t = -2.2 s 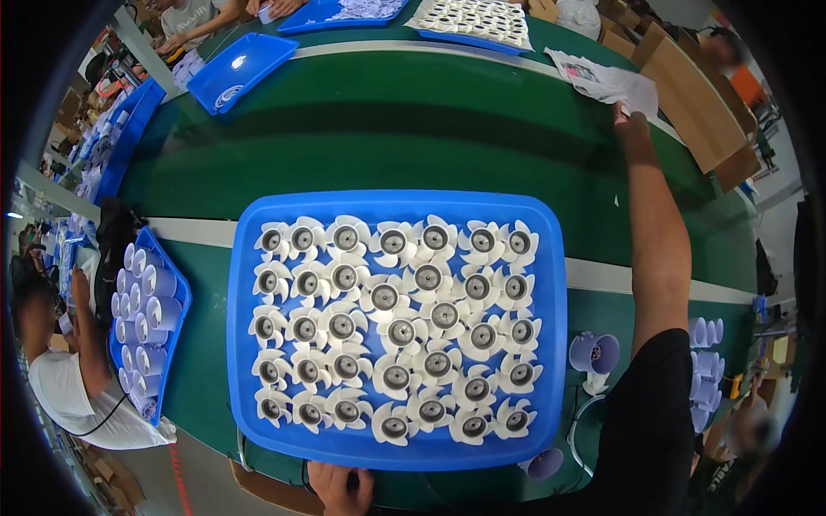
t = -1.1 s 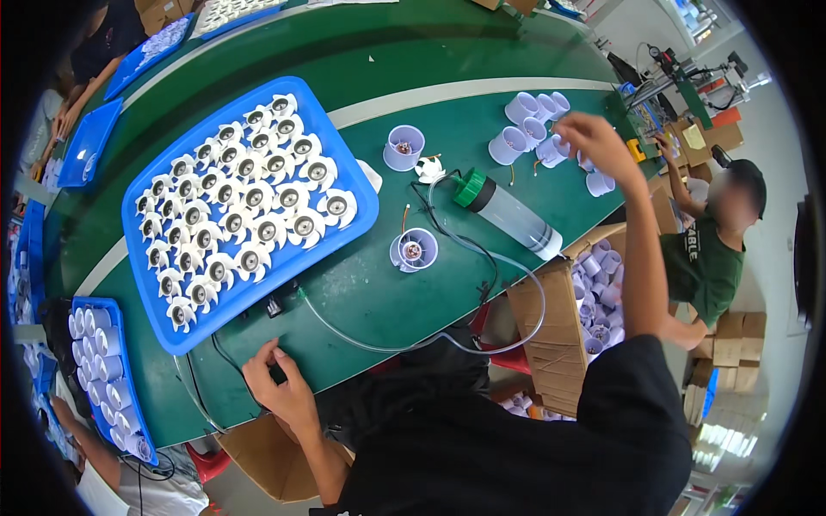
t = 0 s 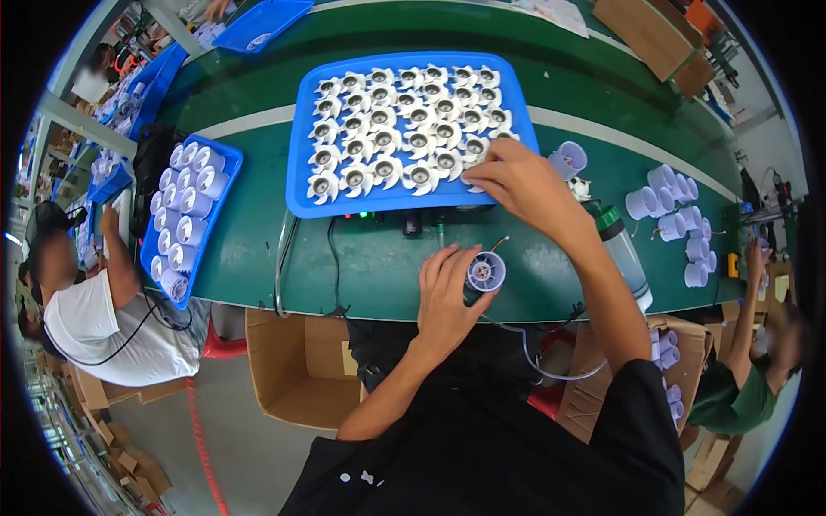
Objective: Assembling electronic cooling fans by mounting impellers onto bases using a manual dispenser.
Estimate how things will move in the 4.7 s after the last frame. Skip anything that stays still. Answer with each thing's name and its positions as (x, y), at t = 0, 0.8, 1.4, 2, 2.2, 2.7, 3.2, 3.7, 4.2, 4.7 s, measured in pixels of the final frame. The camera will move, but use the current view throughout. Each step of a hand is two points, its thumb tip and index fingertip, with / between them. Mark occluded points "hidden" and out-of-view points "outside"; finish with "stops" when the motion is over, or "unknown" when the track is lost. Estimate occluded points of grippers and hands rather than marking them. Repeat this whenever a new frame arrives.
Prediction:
purple fan base: (484, 272) (481, 275) (485, 272) (489, 273) (483, 270) (289, 275) (169, 290) hidden hidden hidden
white fan impeller: (476, 178) (482, 197) (488, 275) (490, 274) (483, 270) (282, 277) (166, 291) hidden hidden hidden
left hand: (488, 289)/(474, 251) (491, 292)/(476, 252) (489, 295)/(478, 248) (491, 297)/(481, 250) (489, 294)/(477, 247) (313, 282)/(259, 268) (182, 285)/(155, 287) (225, 296)/(222, 268) outside outside
right hand: (479, 188)/(473, 176) (511, 227)/(497, 212) (508, 267)/(506, 269) (505, 260)/(518, 279) (518, 246)/(525, 279) (526, 250)/(529, 274) (524, 247)/(525, 272) (507, 259)/(506, 272) (666, 216)/(674, 202) (659, 205)/(663, 189)

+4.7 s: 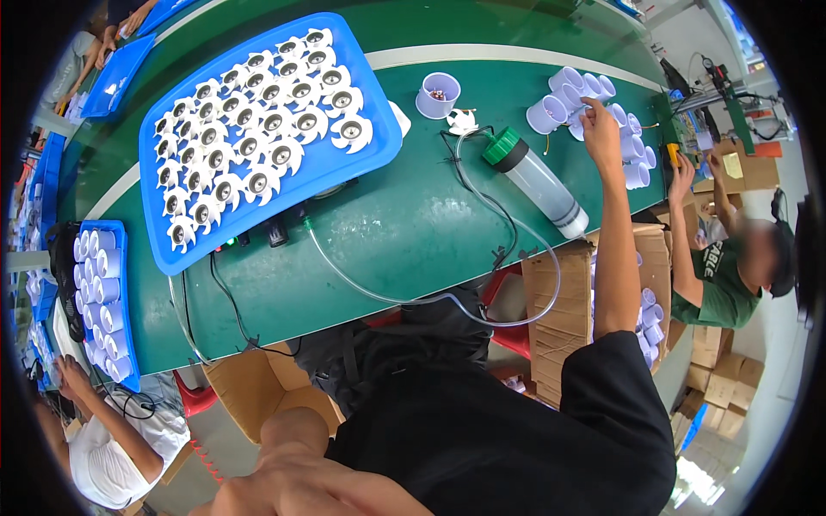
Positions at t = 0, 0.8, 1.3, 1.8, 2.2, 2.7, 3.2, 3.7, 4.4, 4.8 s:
bunch of purple fan bases: (565, 106) (559, 104) (556, 102) (556, 111) (558, 111) (554, 114) (540, 152) (390, 237) (357, 229) (357, 229)
right hand: (578, 115)/(579, 98) (554, 85)/(569, 71) (547, 77)/(560, 91) (550, 98)/(558, 109) (554, 101)/(563, 82) (558, 117)/(554, 101) (572, 157)/(558, 135) (427, 224)/(408, 198) (408, 211)/(421, 170) (437, 237)/(448, 193)

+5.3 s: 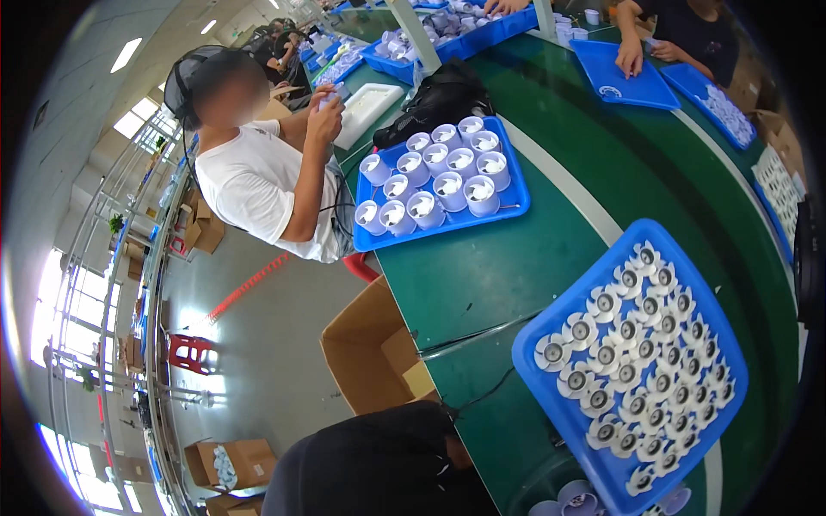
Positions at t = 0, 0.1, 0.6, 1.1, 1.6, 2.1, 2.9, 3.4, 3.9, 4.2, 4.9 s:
bunch of purple fan bases: (570, 504) (570, 504) (570, 514) (578, 513) (578, 515) (588, 505) stops
left hand: (516, 440)/(518, 431) (524, 443)/(525, 434) (516, 453)/(519, 446) (458, 473)/(468, 472) outside/(558, 488) (532, 515)/(563, 492) outside/(568, 500) outside/(568, 503) stops

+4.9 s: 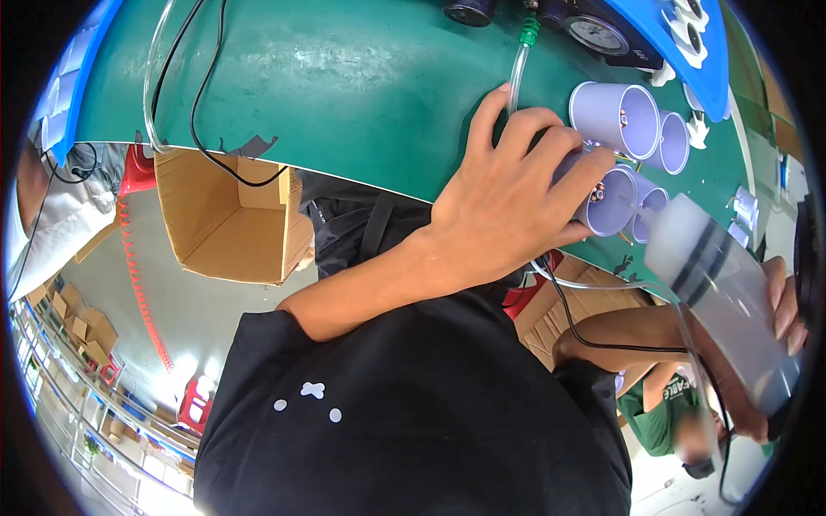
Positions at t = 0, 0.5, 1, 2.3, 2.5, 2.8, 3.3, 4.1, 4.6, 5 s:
glue dispenser syringe with green cap: (725, 297) (718, 271) (716, 275) (739, 269) (745, 233) (740, 210) (743, 201) (737, 207) (739, 205) (754, 252)
purple fan base: (604, 197) (600, 195) (602, 196) (591, 194) (587, 193) (589, 192) (588, 192) (587, 192) (586, 190) (580, 192)
left hand: (570, 225)/(606, 161) (563, 225)/(605, 159) (570, 224)/(603, 159) (554, 228)/(612, 158) (553, 229)/(616, 162) (564, 227)/(620, 162) unknown
right hand: (739, 440)/(778, 352) (756, 415)/(786, 297) (742, 422)/(777, 309) unknown

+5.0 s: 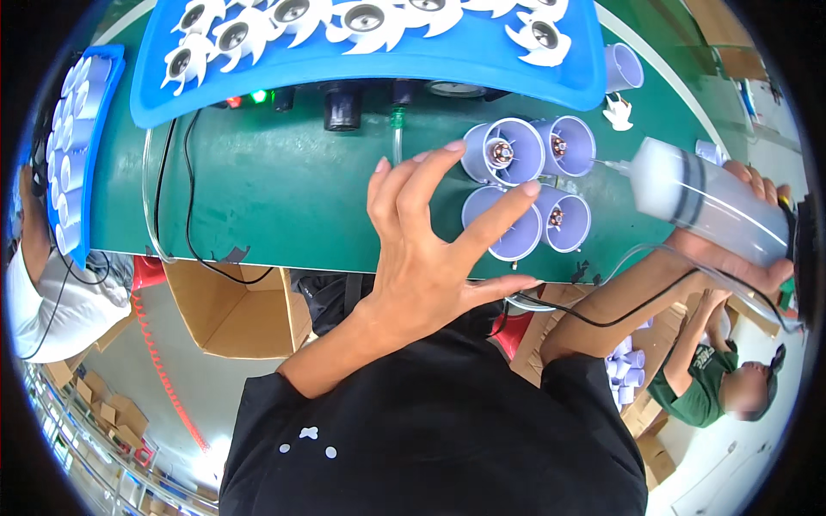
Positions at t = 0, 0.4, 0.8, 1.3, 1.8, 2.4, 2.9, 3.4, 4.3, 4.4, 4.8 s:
glue dispenser syringe with green cap: (718, 206) (698, 183) (695, 186) (695, 181) (695, 181) (695, 180) (702, 201) (682, 251) (681, 246) stops
left hand: (513, 276)/(520, 192) (535, 250)/(555, 177) (534, 247)/(553, 180) (534, 245)/(553, 181) (530, 243)/(550, 180) (530, 242)/(551, 178) stops
right hand: (782, 293)/(782, 193) (772, 251)/(766, 171) (769, 251)/(768, 162) (769, 255)/(765, 154) (776, 250)/(750, 154) (774, 260)/(752, 155) (775, 296)/(778, 175) (745, 345)/(771, 221) (750, 351)/(772, 209) stops

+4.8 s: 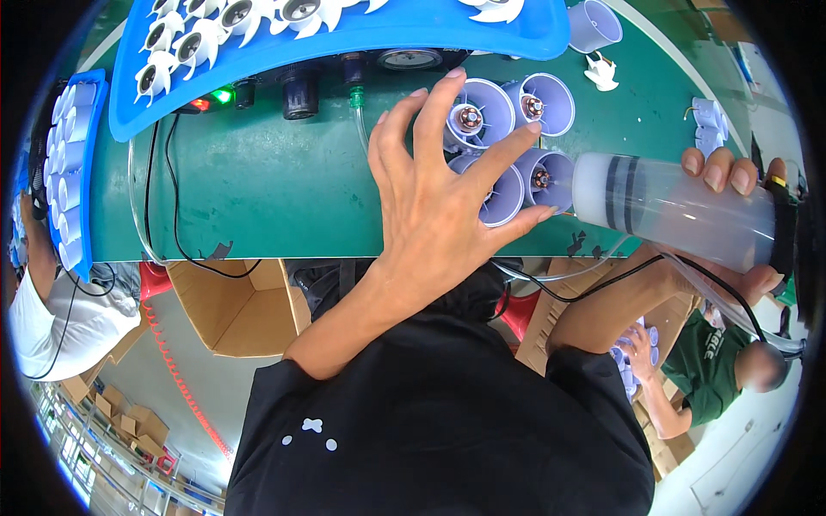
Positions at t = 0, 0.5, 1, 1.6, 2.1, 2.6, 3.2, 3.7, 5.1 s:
glue dispenser syringe with green cap: (681, 209) (702, 219) (666, 173) (673, 303) stops
purple fan base: (494, 192) (494, 192) (494, 192) (333, 140) (382, 146) (399, 150) (396, 153) (393, 156) (387, 150)
white fan impeller: (301, 10) (301, 10) (301, 10) (301, 10) (326, 7) hidden hidden (395, 67) (375, 160)
left hand: (521, 210)/(527, 146) (522, 208)/(529, 142) (465, 233)/(431, 162) (377, 164)/(321, 100) (417, 178)/(367, 108) (428, 191)/(383, 108) unknown
right hand: (765, 323)/(777, 158) (775, 338)/(788, 201) (643, 170)/(679, 157) (455, 39)/outside (356, 21)/(355, 3) outside outside (474, 122)/(435, 84) (491, 170)/(525, 195)

